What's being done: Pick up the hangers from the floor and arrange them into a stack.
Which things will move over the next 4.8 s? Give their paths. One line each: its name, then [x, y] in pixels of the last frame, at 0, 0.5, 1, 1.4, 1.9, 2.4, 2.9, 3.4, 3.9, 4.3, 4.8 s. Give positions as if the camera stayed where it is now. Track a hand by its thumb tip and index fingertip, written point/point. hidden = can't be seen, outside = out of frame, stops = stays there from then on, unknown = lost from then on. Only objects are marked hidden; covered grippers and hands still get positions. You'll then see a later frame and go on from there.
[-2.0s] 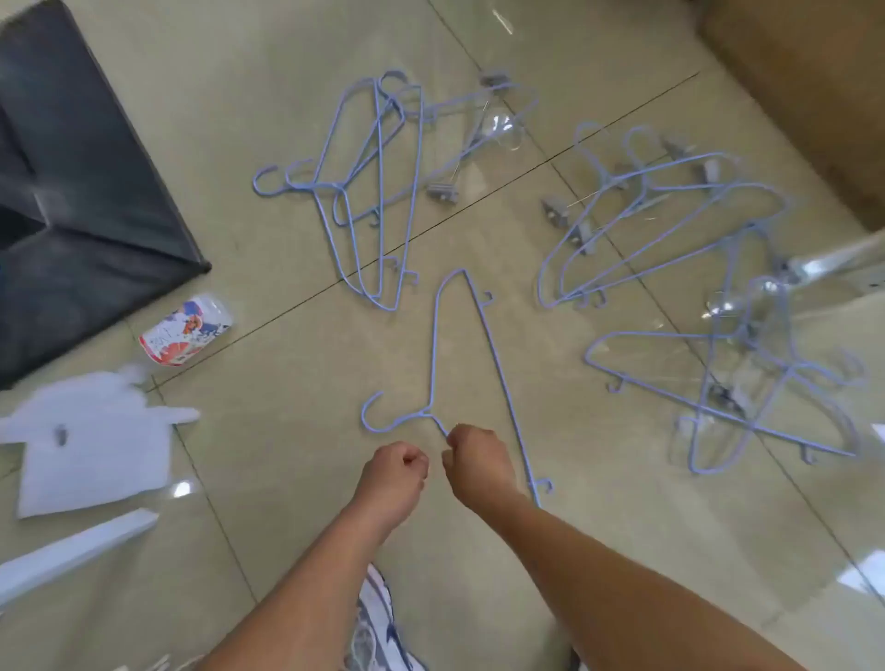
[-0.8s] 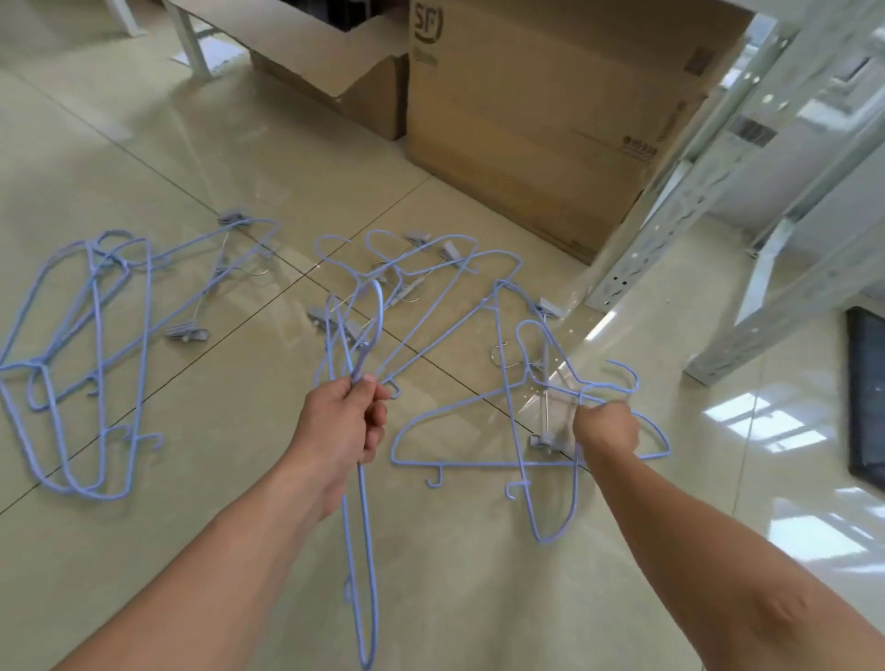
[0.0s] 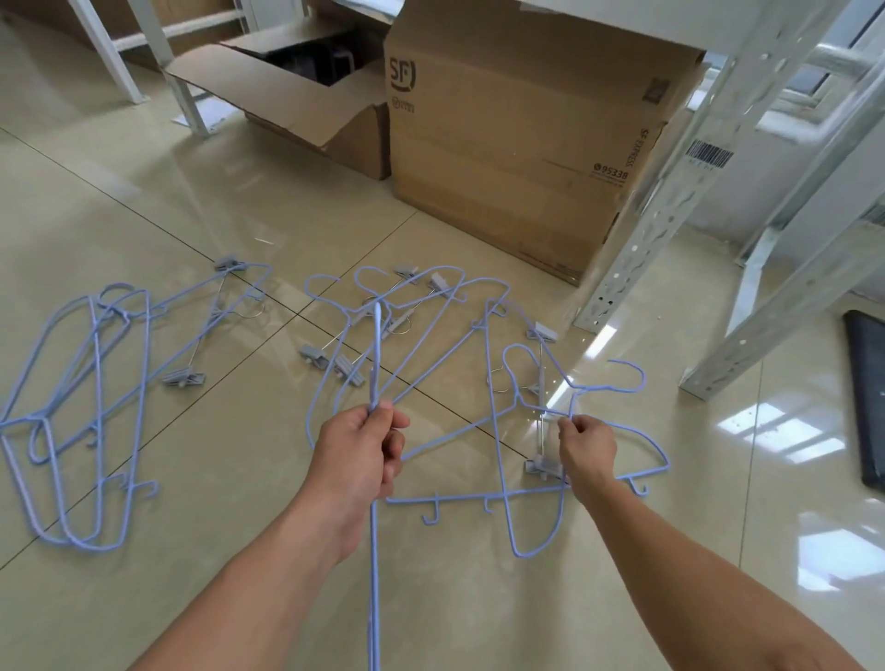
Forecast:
blue plastic hanger: [375, 484] [423, 466] [375, 456] [362, 461] [304, 461] [121, 453] [184, 366] [248, 342] stops
blue plastic hanger: [530, 422] [446, 465] [397, 443] hidden hidden hidden hidden hidden hidden hidden hidden
blue plastic hanger: [526, 457] [526, 457] [532, 452] [532, 458] [396, 446] hidden hidden hidden hidden hidden hidden
blue plastic hanger: [380, 339] [380, 339] [380, 339] [380, 339] [380, 339] [380, 339] [382, 350] [331, 326] hidden hidden hidden
blue plastic hanger: [422, 339] [422, 339] [422, 339] [422, 339] [422, 339] [422, 339] [422, 339] [422, 339] [422, 339] [429, 343] [307, 336]
left hand: [385, 403]/[406, 426] [424, 376]/[447, 379] [398, 393]/[410, 393] [383, 383]/[397, 386] [327, 370]/[355, 375] [166, 343]/[181, 346] [197, 311]/[213, 306] [254, 278]/[271, 278] [251, 286]/[263, 284] stops
right hand: [567, 424]/[570, 443] [427, 443]/[426, 462] [521, 401]/[523, 416] [522, 395]/[526, 408] [374, 351]/[380, 368] [298, 317]/[289, 318] [342, 313]/[348, 315] [291, 248]/[297, 261] [346, 282]/[343, 289] [398, 304]/[402, 311] [284, 260]/[306, 269]

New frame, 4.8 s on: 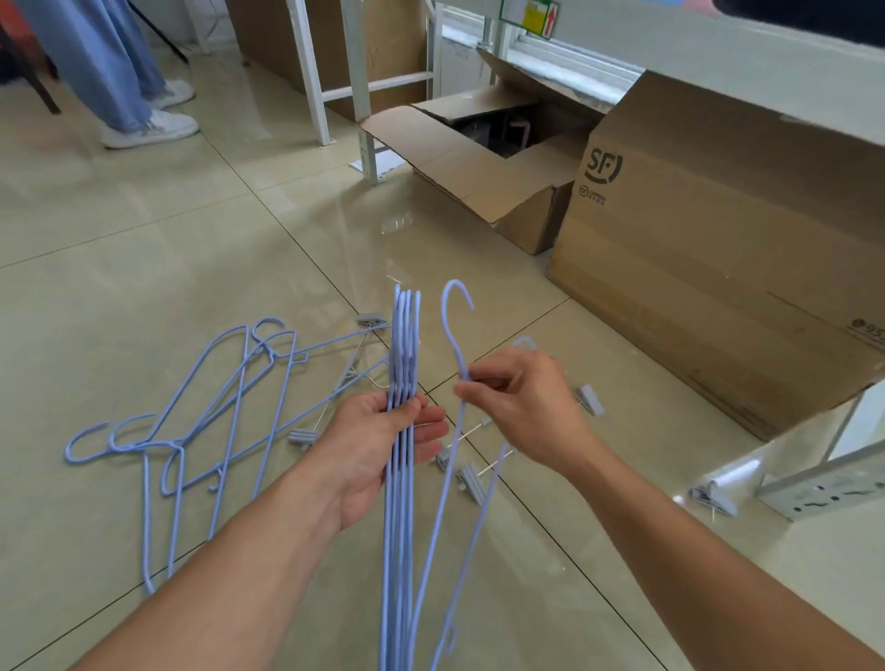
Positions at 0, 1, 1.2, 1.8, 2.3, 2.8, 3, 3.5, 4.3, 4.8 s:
blue plastic hanger: [400, 477] [16, 550] outside outside [24, 559] outside outside outside [35, 538] [27, 539]
blue plastic hanger: [228, 450] [228, 450] [228, 450] [240, 483] [88, 540] hidden hidden hidden hidden hidden
blue plastic hanger: [189, 447] [189, 447] [189, 447] [189, 447] [189, 447] [194, 455] [200, 457] [151, 485] hidden hidden
blue plastic hanger: [283, 390] [283, 390] [283, 390] [283, 390] [283, 390] [283, 390] [283, 390] [283, 390] [297, 387] [287, 421]
left hand: [420, 403]/[434, 403] [32, 457]/[48, 445] outside outside [36, 486]/[53, 457] outside outside outside [49, 480]/[63, 474] [48, 473]/[56, 471]
right hand: [461, 384]/[480, 396] [260, 426]/[254, 427] [192, 451]/[191, 464] [169, 432]/[174, 434] [35, 461]/[17, 454] [139, 456]/[134, 457] [135, 450]/[130, 450] [100, 417]/[96, 420] [254, 370]/[271, 366] [235, 386]/[247, 387]

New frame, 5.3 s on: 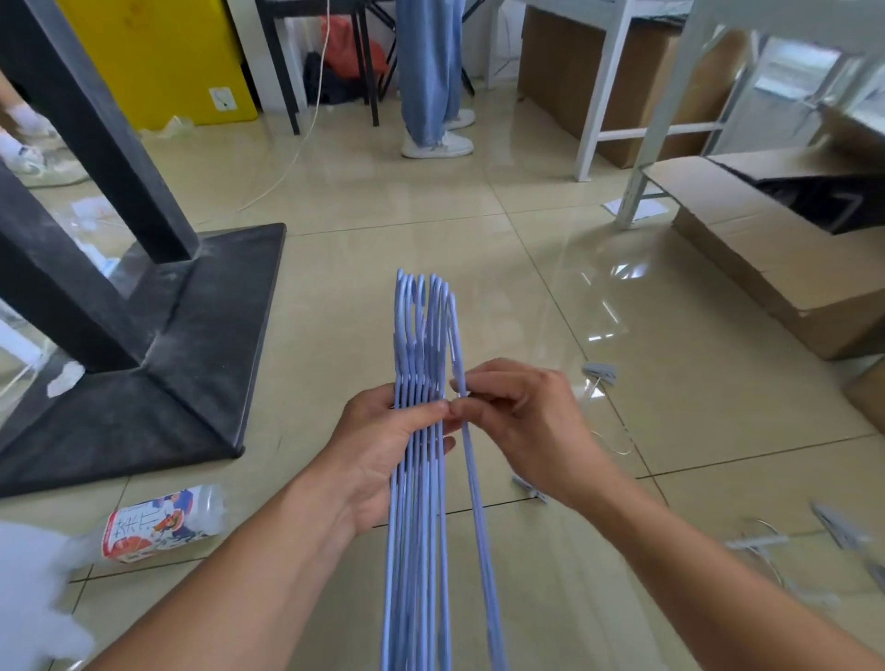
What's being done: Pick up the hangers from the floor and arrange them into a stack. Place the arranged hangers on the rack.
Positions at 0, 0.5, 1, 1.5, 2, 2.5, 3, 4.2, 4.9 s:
blue plastic hanger: [419, 470] [490, 489] [557, 542] [699, 590] [745, 453] outside hidden hidden hidden
blue plastic hanger: [473, 477] [525, 494] hidden hidden hidden hidden hidden hidden hidden
left hand: [449, 410]/[454, 396] [529, 447]/[523, 410] [623, 533]/[638, 491] [699, 599]/[661, 429] [455, 373]/[526, 360] [558, 143]/[653, 148] unknown
right hand: [455, 403]/[456, 404] [517, 407]/[511, 392] [607, 398]/[586, 351] [798, 416]/[750, 392] [796, 361]/[829, 381] outside unknown

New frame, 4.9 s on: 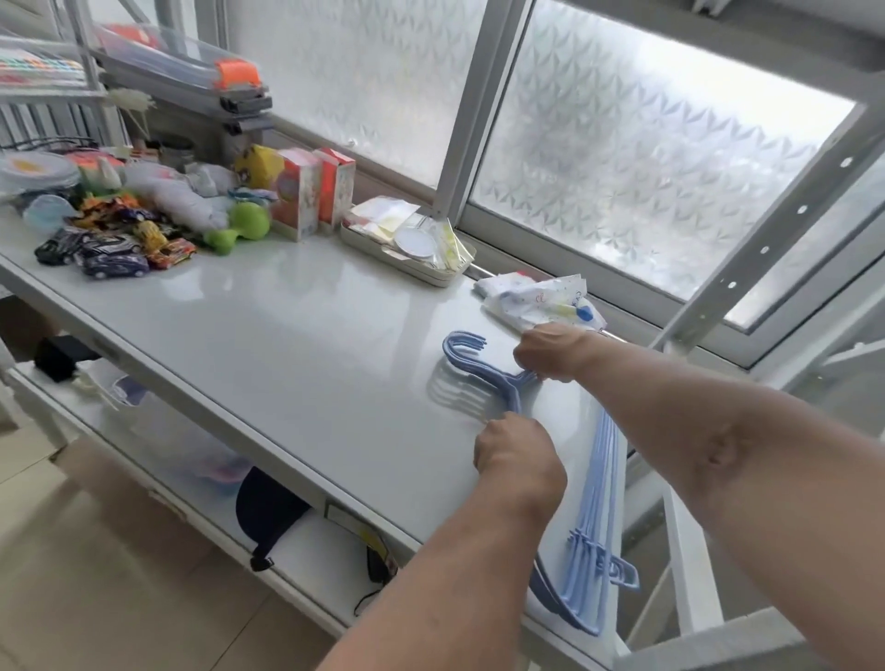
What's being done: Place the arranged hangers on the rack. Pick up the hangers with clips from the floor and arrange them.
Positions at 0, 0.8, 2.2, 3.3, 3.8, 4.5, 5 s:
left hand: [526, 463]/[517, 436] [469, 412]/[446, 391] outside outside outside outside outside
right hand: [553, 348]/[554, 360] [516, 327]/[503, 329] outside outside outside outside outside

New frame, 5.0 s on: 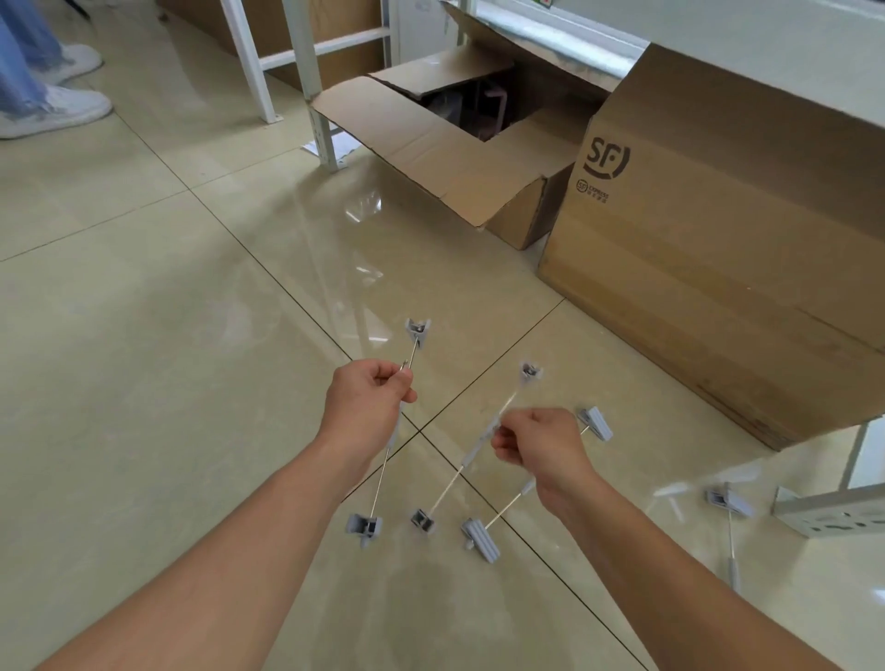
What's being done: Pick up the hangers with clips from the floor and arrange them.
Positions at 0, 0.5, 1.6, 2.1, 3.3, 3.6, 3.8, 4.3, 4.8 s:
metal hanger with gray clips: [391, 429] [404, 438] [446, 438] [567, 480] [528, 442] [514, 377] [576, 236] hidden hidden
metal hanger with gray clips: [480, 443] [420, 413] [449, 412] [567, 463] [532, 425] [527, 375] [582, 271] hidden hidden
metal hanger with gray clips: [536, 480] [536, 480] [470, 451] [603, 494] [559, 447] [550, 381] [649, 211] hidden hidden
metal hanger with gray clips: [734, 578] [734, 578] [734, 578] [734, 578] [575, 454] [583, 383] [664, 294] hidden hidden
left hand: [404, 367]/[414, 381] [407, 372]/[421, 386] [469, 367]/[473, 394] [598, 427]/[601, 442] [570, 394]/[572, 417] [566, 330]/[569, 359] [663, 186]/[681, 203] unknown
right hand: [506, 424]/[499, 434] [417, 389]/[397, 384] [463, 420]/[455, 412] [683, 554]/[665, 539] [563, 431]/[556, 421] [580, 357]/[533, 384] [627, 245]/[525, 284] unknown

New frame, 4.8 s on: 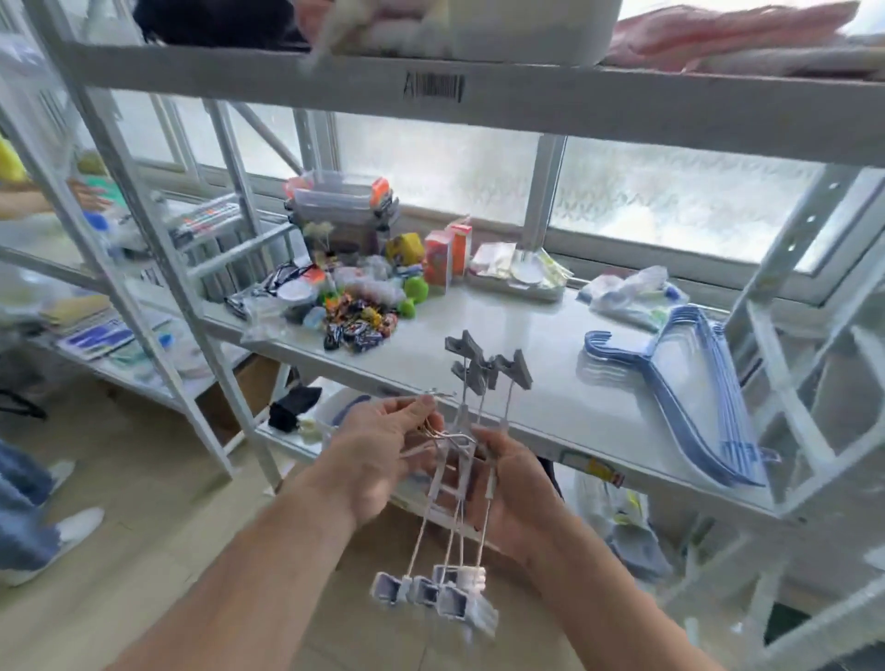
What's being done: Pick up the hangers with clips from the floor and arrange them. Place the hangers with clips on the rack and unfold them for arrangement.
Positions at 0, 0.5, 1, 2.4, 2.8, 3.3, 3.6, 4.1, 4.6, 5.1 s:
metal hanger with gray clips: [436, 477] [455, 341] [428, 331] [431, 339] [431, 337] [430, 330] stops
metal hanger with gray clips: [460, 470] [468, 342] [447, 327] [461, 352] [460, 349] [457, 336] [452, 335] stops
metal hanger with gray clips: [466, 484] [470, 335] [446, 320] [460, 348] [458, 345] [505, 340] [491, 349] [480, 348] stops
metal hanger with gray clips: [492, 481] [476, 335] [450, 320] [459, 352] [463, 352] [521, 346] [512, 355] [502, 354] [499, 354] [522, 350]
left hand: [433, 401]/[438, 416] [435, 301]/[436, 303] [407, 300]/[414, 303] [432, 347]/[438, 314] [432, 347]/[435, 311] [462, 353]/[472, 320] [453, 365]/[460, 320] [450, 364]/[459, 315] [450, 366]/[463, 324] [460, 356]/[469, 323]
right hand: [466, 434]/[441, 442] [469, 320]/[463, 322] [452, 321]/[443, 314] [473, 342]/[482, 348] [467, 337]/[464, 346] [505, 333]/[514, 336] [491, 345]/[500, 349] [486, 345]/[490, 346] [480, 343]/[491, 349] [529, 338]/[521, 341]

